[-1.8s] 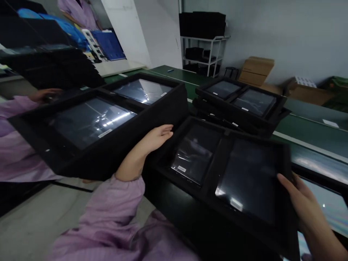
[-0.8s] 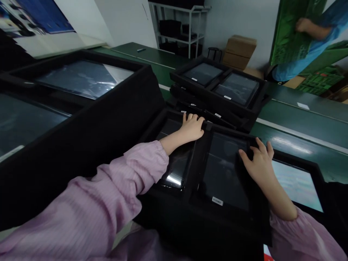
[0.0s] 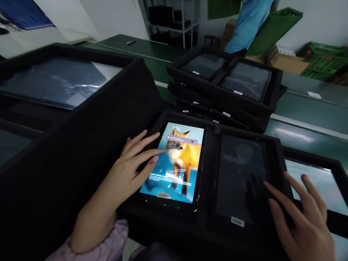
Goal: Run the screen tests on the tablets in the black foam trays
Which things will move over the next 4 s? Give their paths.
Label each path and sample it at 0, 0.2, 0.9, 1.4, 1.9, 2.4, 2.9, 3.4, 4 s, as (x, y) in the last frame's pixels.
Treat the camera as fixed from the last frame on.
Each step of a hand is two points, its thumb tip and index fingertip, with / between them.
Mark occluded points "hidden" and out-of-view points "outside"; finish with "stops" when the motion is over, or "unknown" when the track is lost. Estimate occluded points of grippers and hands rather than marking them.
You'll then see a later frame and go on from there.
left hand: (157, 158)/(167, 153) (158, 163)/(170, 163) (153, 154)/(167, 148) (146, 157)/(161, 153) (151, 152)/(159, 146) stops
right hand: (270, 201)/(261, 183) (264, 204)/(253, 188) (261, 202)/(257, 181) (264, 206)/(256, 196) (240, 192)/(231, 179) (195, 145)/(203, 145) (252, 214)/(233, 212) (259, 211)/(241, 203) (245, 205)/(233, 187)

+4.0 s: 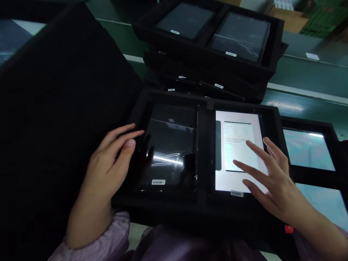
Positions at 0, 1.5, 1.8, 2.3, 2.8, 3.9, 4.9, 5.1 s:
right hand: (243, 177)/(230, 163) (253, 160)/(240, 149) (247, 162)/(235, 151) (266, 141)/(255, 140) (258, 147)/(247, 141) (241, 157)/(229, 157) (265, 145)/(250, 140) (260, 148)/(249, 142)

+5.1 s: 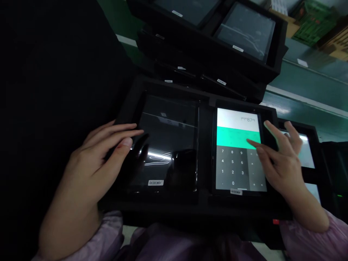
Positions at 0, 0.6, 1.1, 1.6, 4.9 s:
right hand: (259, 148)/(248, 142) (264, 142)/(251, 137) (254, 133)/(246, 124) (268, 132)/(249, 127) (251, 135)/(237, 133)

